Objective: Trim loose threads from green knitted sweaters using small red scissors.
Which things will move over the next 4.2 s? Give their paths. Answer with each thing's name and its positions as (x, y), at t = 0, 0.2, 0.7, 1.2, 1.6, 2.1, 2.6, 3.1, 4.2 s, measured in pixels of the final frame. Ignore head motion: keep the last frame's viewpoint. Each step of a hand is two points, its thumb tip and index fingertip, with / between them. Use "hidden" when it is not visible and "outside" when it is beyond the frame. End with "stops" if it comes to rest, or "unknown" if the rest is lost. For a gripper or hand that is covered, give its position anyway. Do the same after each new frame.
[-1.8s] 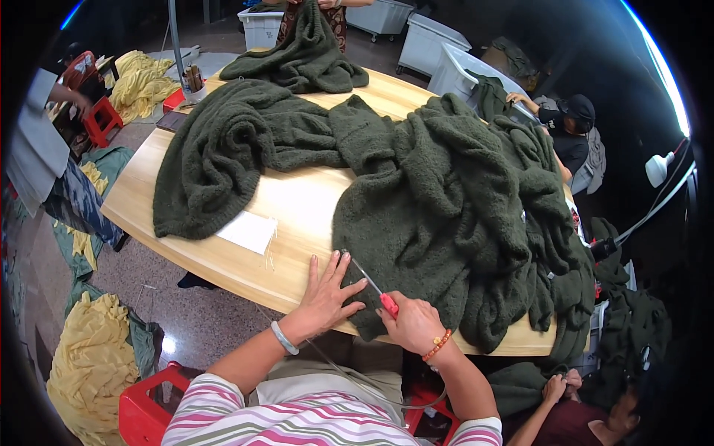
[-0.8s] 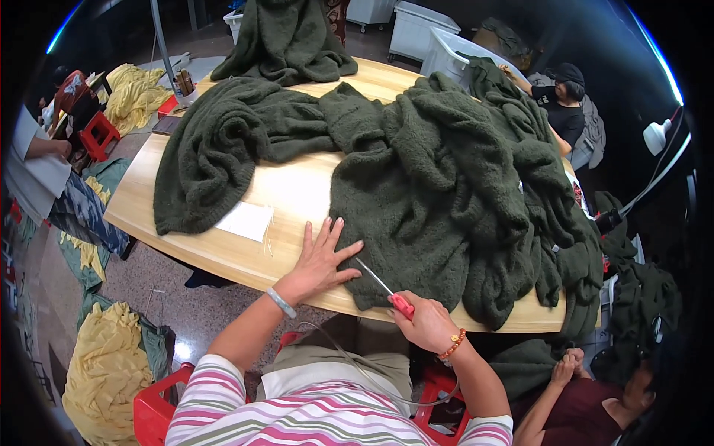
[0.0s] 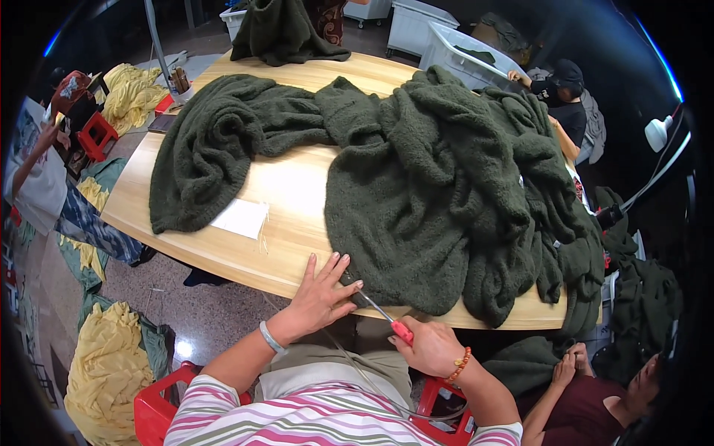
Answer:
red air blow gun with metal nozzle: (403, 331) (411, 334) (411, 330) (399, 317) (411, 297) (414, 316) (440, 298) (435, 185) (376, 197)
dark green knitted cardigan: (393, 225) (393, 225) (393, 225) (393, 225) (393, 225) (393, 225) (393, 225) (408, 212) (286, 189)
left hand: (352, 308)/(359, 285) (349, 311)/(356, 284) (352, 287)/(362, 260) (368, 269)/(385, 280) (383, 245)/(400, 260) (361, 264)/(364, 237) (380, 275)/(377, 227) (350, 240)/(360, 237) (366, 230)/(366, 224)
right hand: (395, 340)/(403, 330) (400, 343)/(411, 335) (401, 337)/(408, 326) (390, 323)/(392, 306) (409, 333)/(406, 311) (415, 342)/(421, 331) (434, 317)/(434, 302) (434, 199)/(437, 181) (372, 217)/(368, 208)

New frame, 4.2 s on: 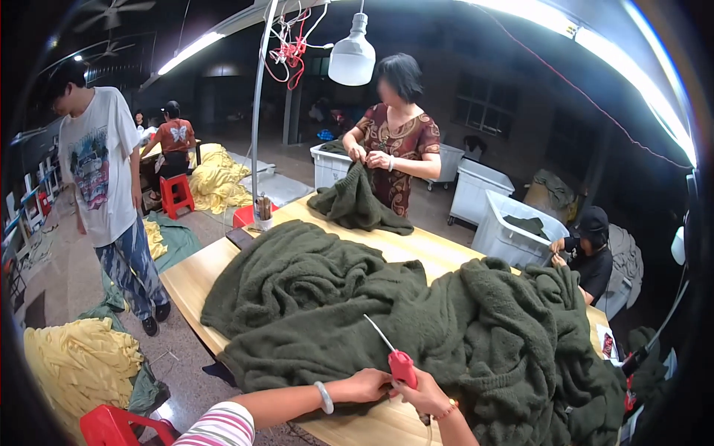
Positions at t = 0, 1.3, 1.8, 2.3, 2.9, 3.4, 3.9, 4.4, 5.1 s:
red air blow gun with metal nozzle: (402, 368) (459, 360) stops
right hand: (394, 384)/(393, 376) (449, 366)/(445, 364) stops

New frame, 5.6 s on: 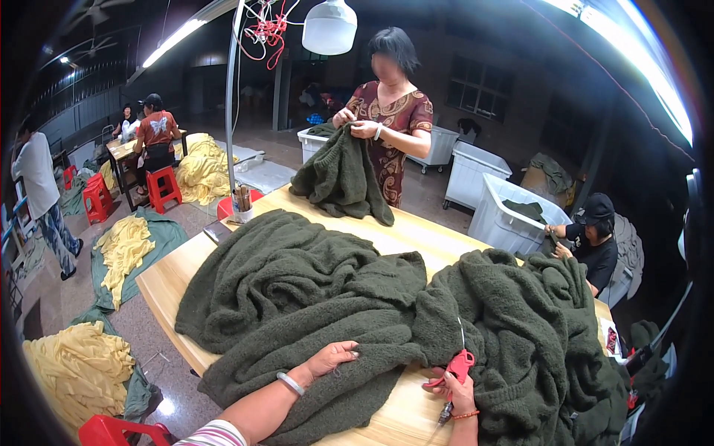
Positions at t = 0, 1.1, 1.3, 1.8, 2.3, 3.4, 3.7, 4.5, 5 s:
dark green knitted cardigan: hidden (319, 343) (319, 343) (319, 343) (320, 342) (343, 343) (336, 344) (298, 336) (314, 349)

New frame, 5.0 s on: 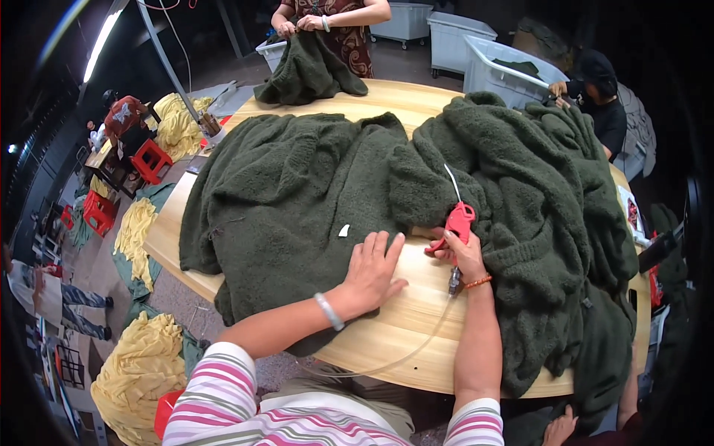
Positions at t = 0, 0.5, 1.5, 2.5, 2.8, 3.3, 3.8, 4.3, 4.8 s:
red air blow gun with metal nozzle: (459, 222) (461, 223) (462, 226) (426, 316) (418, 309) (414, 317) (424, 328) (409, 334) (431, 343)
left hand: (401, 278)/(400, 238) (254, 211)/(256, 205) (227, 154)/(214, 138) (363, 255)/(361, 249) (363, 255)/(365, 248) (364, 255)/(366, 245) (359, 272)/(361, 261) (359, 275)/(360, 268) (363, 303)/(365, 291)
right hand: (450, 231)/(441, 231) (448, 231)/(440, 231) (445, 235)/(438, 231) (417, 333)/(422, 333) (409, 325)/(419, 327) (408, 336)/(415, 336) (415, 343)/(421, 340) (405, 349)/(415, 341) (419, 360)/(427, 354)

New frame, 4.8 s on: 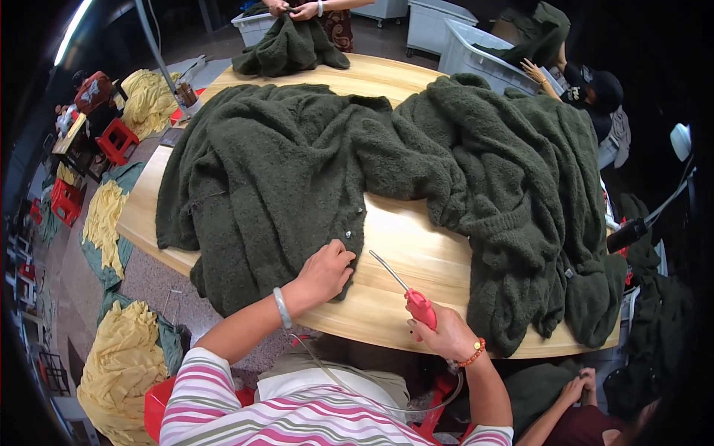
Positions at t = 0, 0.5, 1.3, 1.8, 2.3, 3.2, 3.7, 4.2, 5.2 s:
red air blow gun with metal nozzle: (421, 308) (411, 326) (419, 340) (419, 313) (411, 296) (437, 303) (428, 306) (470, 289) (475, 279)
dark green knitted cardigan: (284, 203) (279, 210) (280, 207) (283, 197) (277, 189) (235, 205) (242, 169) (232, 134) (232, 134)
dark green knitted cardigan: (412, 165) (412, 165) (412, 165) (412, 165) (412, 165) (412, 165) (412, 165) (412, 165) (348, 144)
left hand: (350, 271)/(353, 259) (347, 264)/(349, 260) (343, 287)/(345, 280) (362, 224)/(358, 203) (354, 224)/(351, 221) (323, 240)/(332, 212) (242, 144)/(245, 137) (328, 164)/(349, 115) (204, 149)/(214, 134)
right hand: (412, 325)/(417, 319) (411, 339)/(416, 329) (414, 356)/(419, 345) (413, 328)/(420, 316) (407, 313)/(411, 304) (425, 317)/(424, 293) (420, 315)/(422, 308) (458, 295)/(456, 284) (460, 291)/(460, 273)

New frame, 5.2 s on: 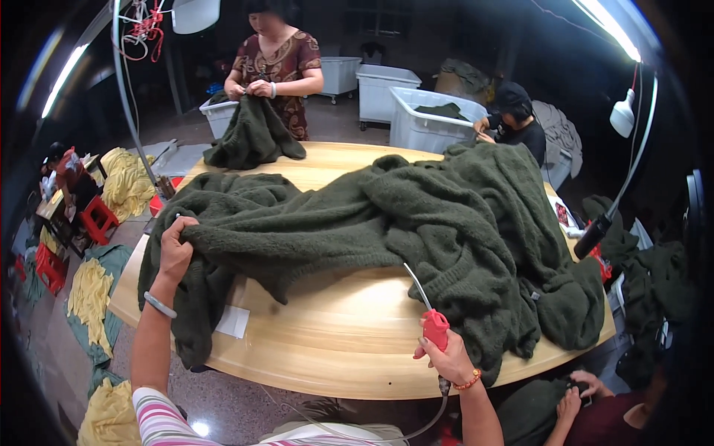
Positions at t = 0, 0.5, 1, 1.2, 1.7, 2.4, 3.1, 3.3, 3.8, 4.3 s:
red air blow gun with metal nozzle: (435, 329) (434, 327) (397, 309) (385, 295) (386, 289) (393, 294) stops
dark green knitted cardigan: (307, 234) (334, 256) (341, 286) (338, 289) (355, 270) stops
left hand: (188, 243)/(195, 231) (296, 273)/(309, 247) (320, 294)/(307, 257) (332, 306)/(326, 269) (348, 285)/(349, 254) stops
right hand: (422, 342)/(421, 327) (419, 339)/(414, 322) (389, 318)/(377, 308) (377, 303)/(365, 295) (379, 292)/(367, 287) (382, 302)/(384, 284) (380, 303)/(376, 293) (381, 303)/(376, 293) (379, 302)/(374, 295) (380, 310)/(373, 300)

